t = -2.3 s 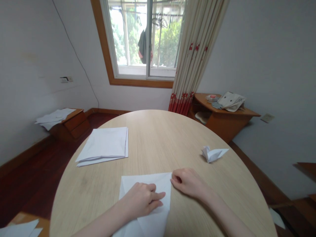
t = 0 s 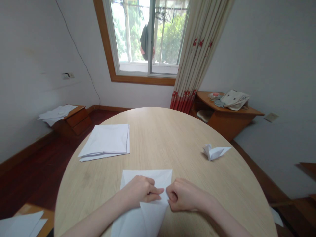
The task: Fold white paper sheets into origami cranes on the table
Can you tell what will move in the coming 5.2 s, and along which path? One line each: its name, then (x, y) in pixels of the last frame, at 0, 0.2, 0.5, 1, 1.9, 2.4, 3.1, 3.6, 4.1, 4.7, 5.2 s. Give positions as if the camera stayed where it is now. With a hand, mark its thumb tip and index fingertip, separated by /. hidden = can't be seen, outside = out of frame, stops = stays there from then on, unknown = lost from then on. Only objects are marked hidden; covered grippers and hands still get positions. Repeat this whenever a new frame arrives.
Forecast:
creased white paper sheet: (144, 203) (144, 203) (144, 203) (144, 203) (146, 201) (148, 201) (148, 194) (149, 178) (151, 175) (158, 168) (160, 168)
left hand: (160, 198)/(162, 195) (159, 197)/(162, 195) (160, 198)/(162, 195) (158, 197)/(162, 195) (164, 208)/(155, 193) (167, 214)/(155, 194) (164, 205)/(155, 194) (160, 188)/(161, 178) (162, 191)/(162, 174) (152, 177)/(157, 167) (144, 168)/(151, 162)
right hand: (173, 203)/(177, 205) (174, 205)/(177, 205) (173, 205)/(178, 206) (171, 196)/(177, 198) (169, 176)/(172, 180) (168, 182)/(169, 182) (166, 179)/(154, 176) (171, 181)/(164, 166) (170, 184)/(167, 169) (165, 187)/(161, 165) (166, 182)/(158, 173)

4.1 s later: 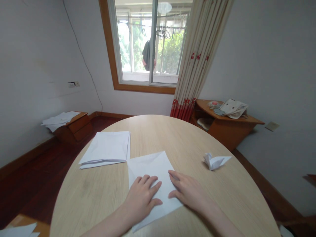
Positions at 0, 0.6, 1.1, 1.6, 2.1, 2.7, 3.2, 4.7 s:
creased white paper sheet: (151, 185) (158, 177) (160, 177) (160, 171) (160, 169) (161, 168) (164, 167) (162, 165)
left hand: (162, 202)/(163, 184) (152, 187)/(157, 176) (144, 177)/(151, 171) (158, 202)/(156, 180) (157, 196)/(156, 190) (155, 191)/(157, 190) (151, 185)/(152, 191) (152, 184)/(148, 187)
right hand: (170, 195)/(167, 178) (165, 198)/(161, 174) (166, 192)/(158, 182) (164, 188)/(157, 174) (161, 194)/(157, 175) (167, 211)/(156, 182) (176, 204)/(161, 185) (177, 167)/(176, 160)

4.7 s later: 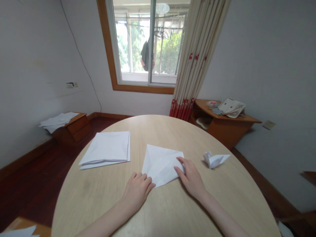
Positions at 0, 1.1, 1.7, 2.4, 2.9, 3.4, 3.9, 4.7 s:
creased white paper sheet: (162, 165) (163, 169) (163, 170) (161, 173) (161, 174) (160, 174) stops
left hand: (153, 183)/(149, 187) (155, 188)/(153, 195) (151, 191)/(155, 186) (159, 209)/(161, 192) (162, 217)/(169, 191) (166, 222)/(169, 191) (161, 201)/(168, 188) (160, 202)/(167, 187)
right hand: (177, 166)/(176, 159) (163, 181)/(164, 183) (163, 182)/(163, 182) (166, 182)/(166, 180) (170, 181)/(167, 181) (169, 180)/(166, 180) (167, 178)/(165, 180) (166, 179)/(164, 178)

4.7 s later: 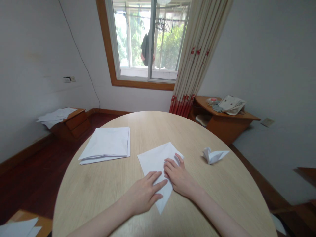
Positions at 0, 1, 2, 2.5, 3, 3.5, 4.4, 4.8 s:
left hand: (160, 196)/(167, 181) (155, 186)/(161, 177) (154, 184)/(161, 176) (154, 184)/(162, 177) (154, 184)/(161, 177) (157, 185)/(161, 177) (157, 185)/(160, 185) (166, 220)/(165, 180)
right hand: (166, 174)/(164, 173) (172, 168)/(171, 169) (170, 178)/(173, 186) (170, 189)/(173, 197) (169, 201)/(172, 208) (170, 209)/(174, 215) (170, 173)/(158, 166) (178, 168)/(170, 170)

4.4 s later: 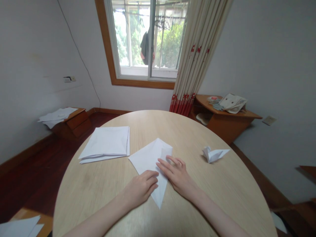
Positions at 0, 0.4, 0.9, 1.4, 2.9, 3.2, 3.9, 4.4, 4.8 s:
creased white paper sheet: (155, 167) (155, 165) (156, 163) (149, 173) (143, 201) stops
left hand: (156, 184)/(159, 184) (165, 219)/(164, 179) (157, 191)/(161, 188) (157, 184)/(150, 198) (159, 200)/(155, 192) (158, 202)/(155, 193) (156, 196)/(164, 196) stops
right hand: (169, 172)/(157, 165) (177, 167)/(169, 169) (178, 171)/(175, 173) (176, 171)/(177, 174) (163, 188)/(167, 189) (164, 186)/(167, 186) (172, 173)/(174, 175) (176, 176)/(180, 183) (177, 175)/(180, 181)

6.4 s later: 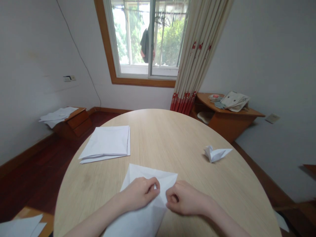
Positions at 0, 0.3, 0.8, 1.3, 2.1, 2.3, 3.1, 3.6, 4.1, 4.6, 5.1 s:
creased white paper sheet: (146, 201) (145, 201) (144, 198) (147, 194) (160, 176) (161, 176) (160, 170) (161, 165) (157, 164) stops
left hand: (158, 190)/(158, 192) (156, 194)/(157, 190) (164, 208)/(156, 191) (162, 208)/(155, 187) (153, 207)/(158, 170) (149, 215)/(159, 171) (147, 169)/(139, 178) (144, 159)/(143, 164) (144, 162)/(132, 146) (151, 173)/(156, 160) (156, 187)/(161, 169)
right hand: (172, 204)/(177, 209) (170, 194)/(176, 200) (167, 180)/(167, 181) (170, 186)/(161, 173) (175, 167)/(166, 161) (177, 167)/(165, 162) (172, 169)/(166, 164) (193, 155)/(173, 163) (176, 163)/(177, 149) (175, 166)/(176, 150) (164, 183)/(159, 164)

